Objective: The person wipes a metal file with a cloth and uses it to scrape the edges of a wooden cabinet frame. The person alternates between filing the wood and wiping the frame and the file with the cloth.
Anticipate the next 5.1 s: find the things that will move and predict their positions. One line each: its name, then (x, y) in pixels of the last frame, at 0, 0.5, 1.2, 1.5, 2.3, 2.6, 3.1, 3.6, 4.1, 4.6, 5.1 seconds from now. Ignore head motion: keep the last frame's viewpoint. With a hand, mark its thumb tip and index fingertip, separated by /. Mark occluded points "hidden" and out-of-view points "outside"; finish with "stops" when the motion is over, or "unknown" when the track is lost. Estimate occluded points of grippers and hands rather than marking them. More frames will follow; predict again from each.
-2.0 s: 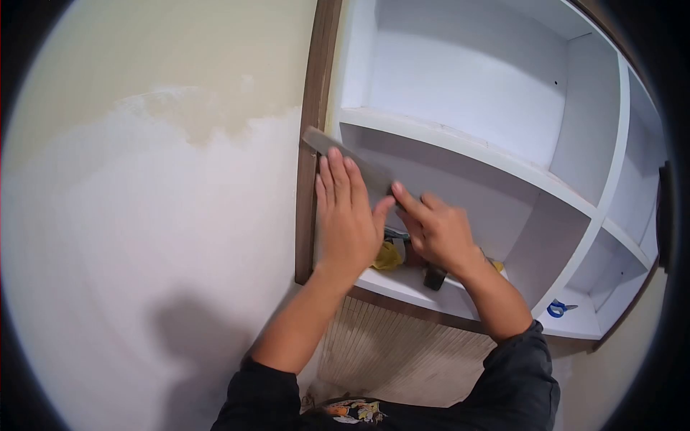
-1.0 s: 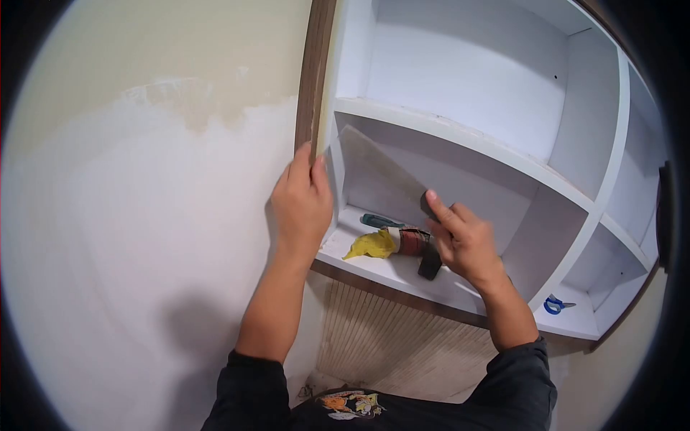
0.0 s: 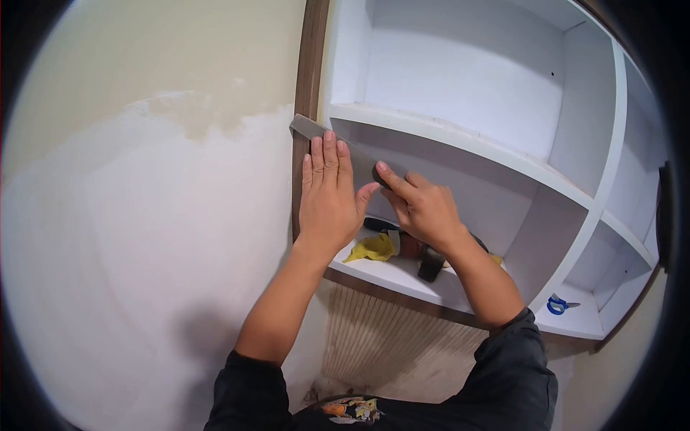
metal file with black and yellow handle: (369, 167) (373, 180) (372, 164) (369, 149) (361, 151) (400, 182) (430, 193) (431, 124) (396, 83) (398, 81) (382, 66)
left hand: (374, 190)/(344, 144) (379, 197)/(344, 151) (380, 189)/(347, 144) (378, 172)/(346, 126) (367, 171)/(343, 132) (314, 179)/(311, 164) (309, 132)/(305, 137) (350, 170)/(318, 133) (407, 127)/(362, 79) (409, 123)/(361, 76) (400, 100)/(347, 64)
right hand: (390, 198)/(379, 168) (394, 205)/(381, 176) (395, 196)/(382, 167) (390, 188)/(380, 155) (385, 190)/(374, 159) (415, 220)/(411, 184) (445, 235)/(448, 195) (467, 176)/(453, 124) (439, 103)/(405, 75) (434, 101)/(407, 77) (421, 88)/(394, 67)

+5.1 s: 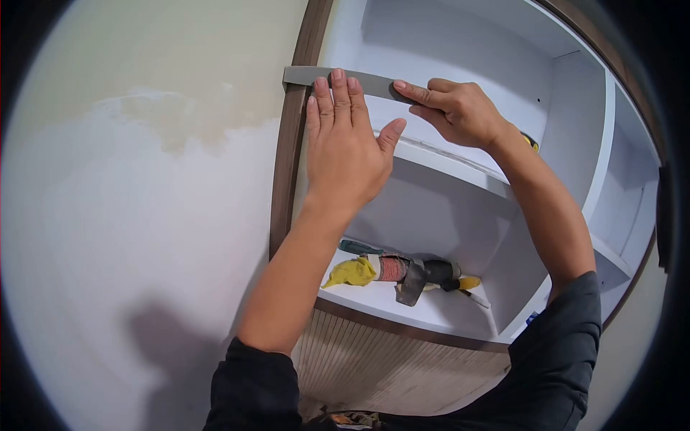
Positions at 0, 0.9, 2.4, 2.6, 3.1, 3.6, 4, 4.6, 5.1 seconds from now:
metal file with black and yellow handle: (384, 87) (388, 105) (390, 94) (397, 107) (398, 92) (390, 71) (400, 94) (394, 91) (462, 89)
left hand: (400, 124)/(348, 81) (406, 141)/(354, 101) (403, 134)/(358, 94) (406, 145)/(363, 104) (408, 127)/(365, 87) (399, 100)/(359, 62) (396, 109)/(356, 71) (398, 125)/(358, 85) (328, 290)/(326, 266)
right hand: (418, 113)/(396, 89) (424, 125)/(399, 103) (424, 116)/(401, 94) (428, 123)/(405, 100) (431, 119)/(410, 95) (420, 102)/(403, 77) (429, 119)/(410, 97) (425, 113)/(403, 88) (493, 39)/outside

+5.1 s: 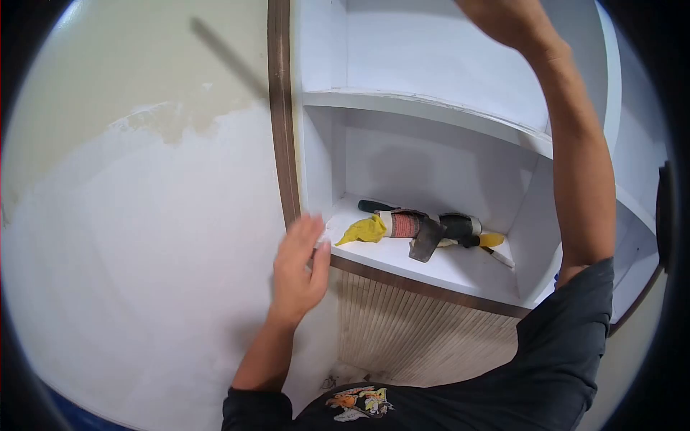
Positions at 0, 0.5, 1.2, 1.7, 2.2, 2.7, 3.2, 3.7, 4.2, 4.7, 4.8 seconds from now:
metal file with black and yellow handle: (407, 32) (494, 15) (459, 27) (450, 67) (467, 74) (443, 82) (439, 93) (443, 156) (412, 237) (413, 281) (399, 277)
left hand: (324, 246)/(321, 223) (315, 381)/(314, 381) (291, 401)/(290, 402) (302, 399)/(298, 400) (302, 398)/(300, 396) (303, 397)/(300, 394) (301, 400)/(298, 396) (297, 404)/(294, 401) stops

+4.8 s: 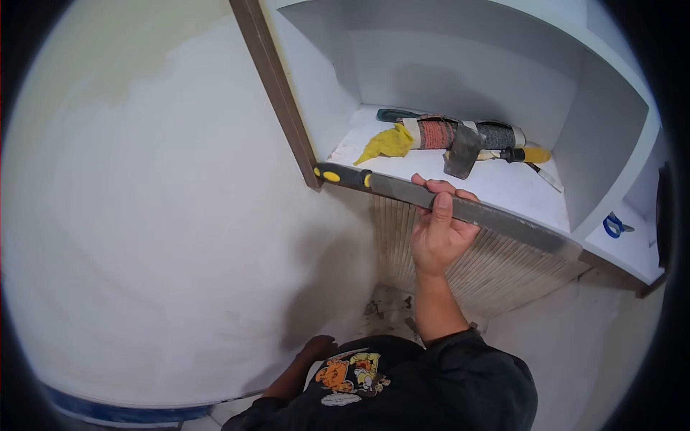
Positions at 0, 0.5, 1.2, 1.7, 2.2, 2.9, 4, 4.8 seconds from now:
metal file with black and yellow handle: (433, 200) (453, 188) (496, 73) hidden hidden hidden hidden hidden
left hand: (337, 346)/(333, 342) (335, 348)/(331, 343) (330, 346)/(330, 342) (333, 340)/(331, 336) (331, 326)/(329, 322) (331, 315)/(328, 312) (332, 304)/(328, 302) (333, 311)/(330, 308)
right hand: (441, 197)/(456, 186) (477, 187)/(489, 178) (538, 77)/(549, 74) unknown

